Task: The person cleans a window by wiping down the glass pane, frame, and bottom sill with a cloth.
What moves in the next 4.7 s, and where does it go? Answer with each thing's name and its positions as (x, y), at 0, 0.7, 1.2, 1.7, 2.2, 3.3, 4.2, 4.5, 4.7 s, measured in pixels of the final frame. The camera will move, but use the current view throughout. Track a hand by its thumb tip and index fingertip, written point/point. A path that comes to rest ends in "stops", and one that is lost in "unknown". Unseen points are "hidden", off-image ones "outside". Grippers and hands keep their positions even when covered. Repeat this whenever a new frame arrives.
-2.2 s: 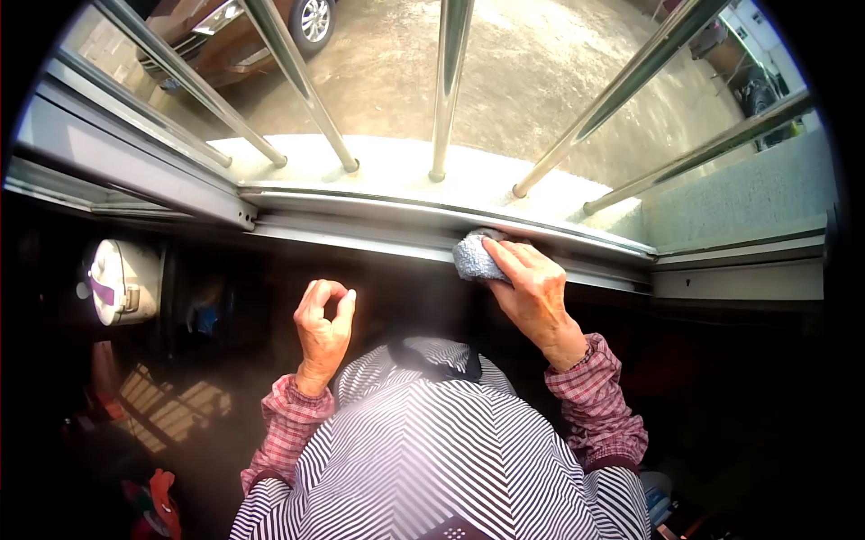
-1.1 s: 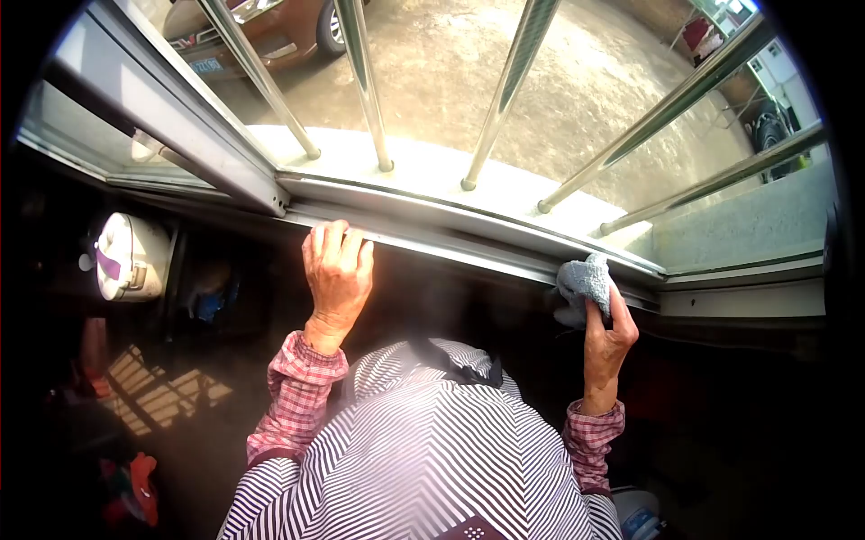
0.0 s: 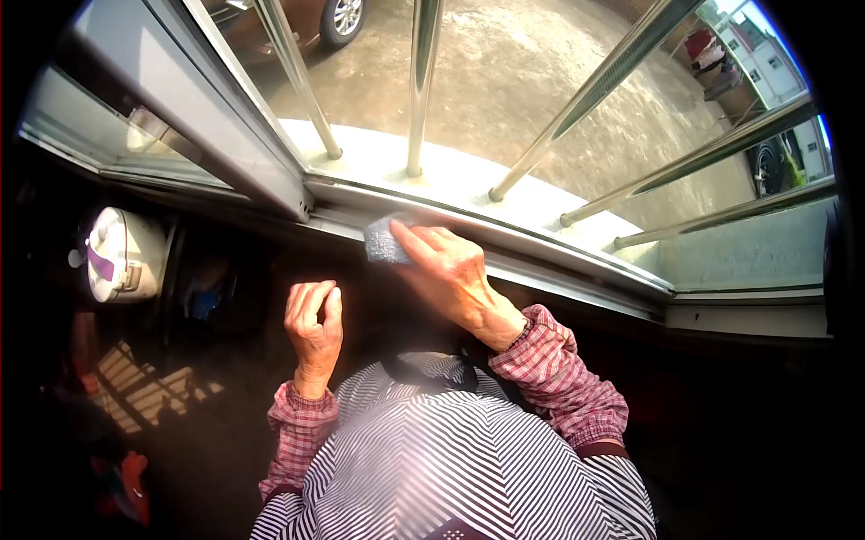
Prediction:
blue-gray cloth: (387, 239) (491, 265) (531, 262) (545, 364) (481, 460) (524, 425) (621, 411) (629, 426) (638, 407)
left hand: (333, 289)/(331, 284) (389, 222)/(393, 217) (438, 237)/(434, 216) (424, 211)/(423, 189) (449, 240)/(430, 224) (477, 255)/(485, 236) (593, 415)/(608, 394) (630, 414)/(628, 409) (656, 376)/(659, 373)
right hand: (399, 267)/(396, 223) (491, 282)/(506, 259) (530, 270)/(533, 273) (550, 369)/(561, 359) (493, 463)/(487, 462) (536, 427)/(520, 429) (631, 417)/(613, 412) (637, 437)/(630, 420) (621, 430)/(614, 415)

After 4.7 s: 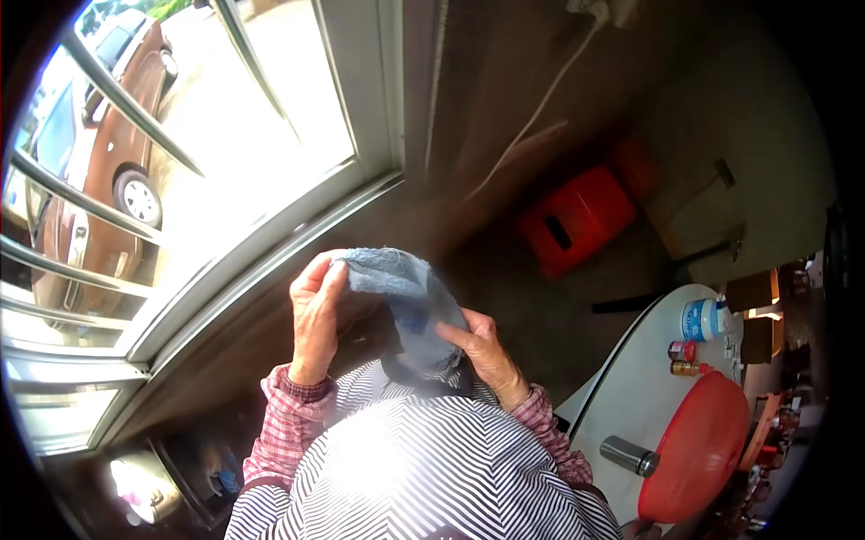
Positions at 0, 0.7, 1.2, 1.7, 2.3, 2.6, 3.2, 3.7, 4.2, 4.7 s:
blue-gray cloth: (409, 294) (372, 267) (365, 274) (347, 287) (386, 294) (362, 301) (394, 281) (285, 168) (345, 202) (322, 242)
left hand: (344, 266)/(358, 256) (389, 198)/(392, 167) (387, 210)/(397, 180) (334, 212)/(340, 183) (372, 219)/(372, 199) (315, 258)/(314, 233) (332, 273)/(336, 247) (258, 215)/(260, 184) (326, 253)/(323, 222) (289, 215)/(301, 200)
right hand: (440, 324)/(429, 315) (369, 261)/(367, 263) (374, 268)/(370, 267) (365, 288)/(361, 288) (401, 288)/(389, 283) (384, 306)/(379, 299) (436, 281)/(436, 270) (357, 161)/(338, 123) (358, 252)/(347, 236) (411, 284)/(407, 258)

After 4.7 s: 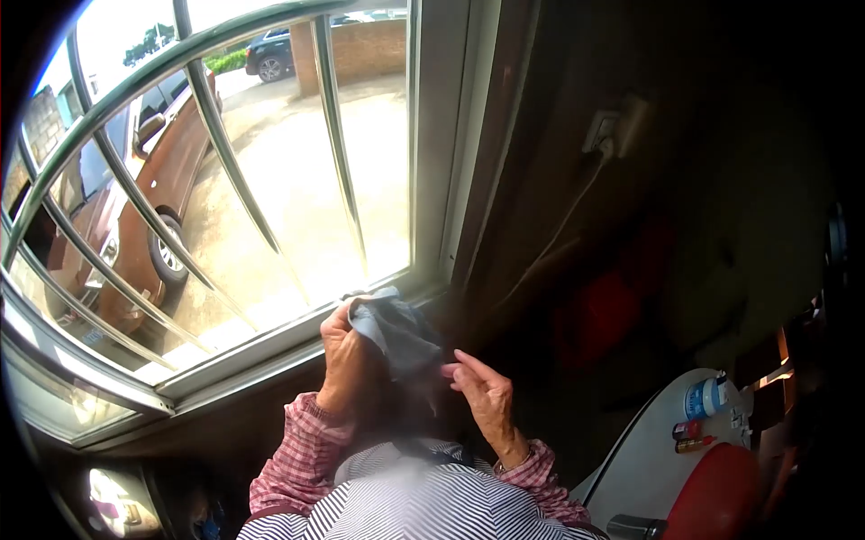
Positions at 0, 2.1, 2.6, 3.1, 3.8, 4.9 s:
blue-gray cloth: (397, 332) hidden hidden hidden (450, 153) (425, 249)
right hand: (458, 371)/(454, 352) (523, 387)/(515, 379) unknown

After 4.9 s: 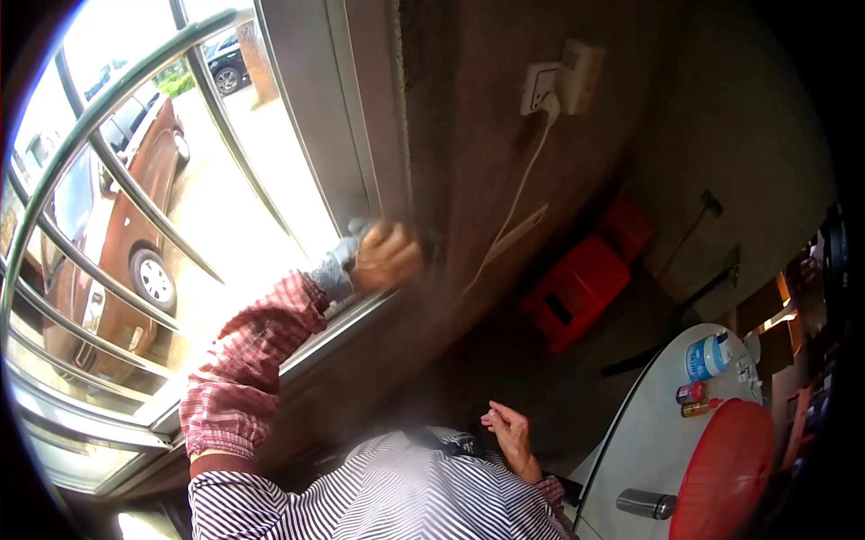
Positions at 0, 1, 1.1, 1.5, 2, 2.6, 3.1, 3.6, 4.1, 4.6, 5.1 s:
blue-gray cloth: (359, 252) (370, 200) (367, 174) (366, 262) (373, 243) (379, 268) (342, 298) (400, 378) (414, 365) (380, 329) (449, 282)
left hand: (399, 259)/(401, 251) (354, 183)/(346, 146) (347, 137)/(339, 102) (366, 240)/(366, 220) (361, 220)/(363, 205) (370, 269)/(361, 249) (381, 287)/(375, 274) (383, 374)/(386, 368) (418, 391)/(419, 364) (292, 371)/(285, 358) (284, 368)/(274, 356)
right hand: (490, 412)/(489, 403) (497, 409)/(494, 401) (496, 408)/(493, 400) (499, 408)/(496, 399) (496, 410)/(494, 401) (485, 407)/(485, 396) (496, 413)/(496, 404) (450, 402)/(456, 380) (413, 394)/(417, 362) (376, 335)/(382, 324) (463, 274)/(468, 261)

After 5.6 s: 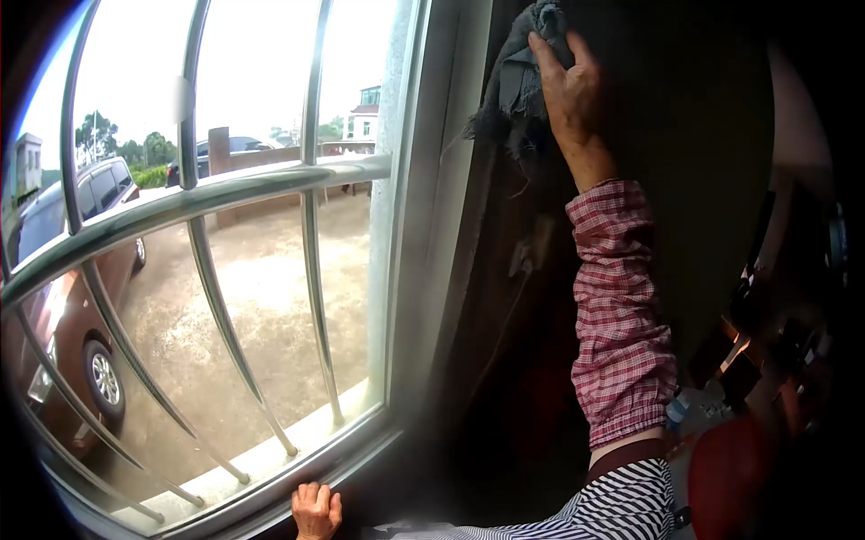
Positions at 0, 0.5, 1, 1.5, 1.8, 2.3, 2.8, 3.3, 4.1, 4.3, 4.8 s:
blue-gray cloth: (520, 81) (456, 149) outside hidden hidden hidden hidden hidden hidden hidden hidden
left hand: (338, 496)/(329, 496) (339, 484)/(332, 493) (338, 480)/(333, 493) (342, 482)/(332, 494) (343, 483)/(333, 492) (189, 466)/(152, 453) unknown
right hand: (522, 40)/(548, 38) (452, 184)/(432, 158) (460, 19)/outside outside outside outside outside outside (373, 6)/outside outside unknown

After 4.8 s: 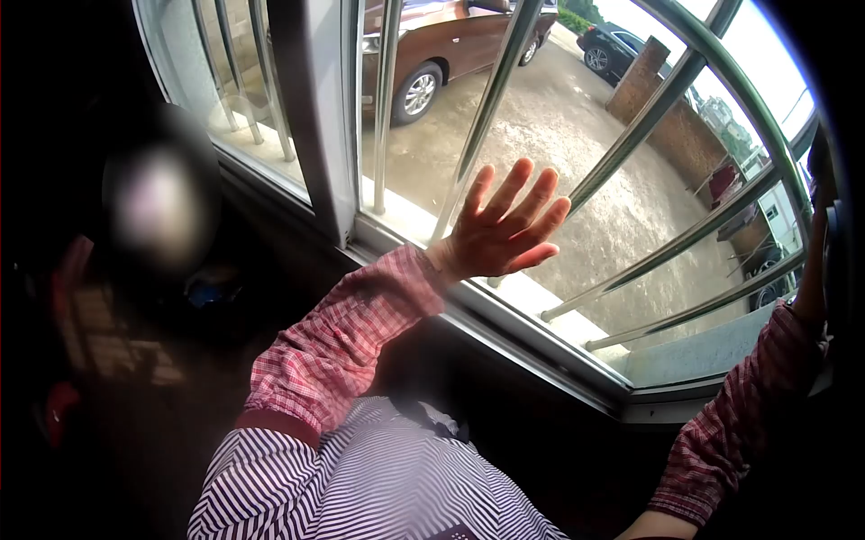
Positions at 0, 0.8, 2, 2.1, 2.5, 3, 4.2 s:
blue-gray cloth: hidden (398, 199) (606, 397) (600, 399) (462, 308) (373, 248) (373, 249)
left hand: (549, 250)/(562, 199) (300, 344)/(296, 333) (406, 295)/(402, 274) (402, 298)/(397, 277) (371, 305)/(370, 290) (356, 310)/(357, 301) (349, 321)/(348, 321)

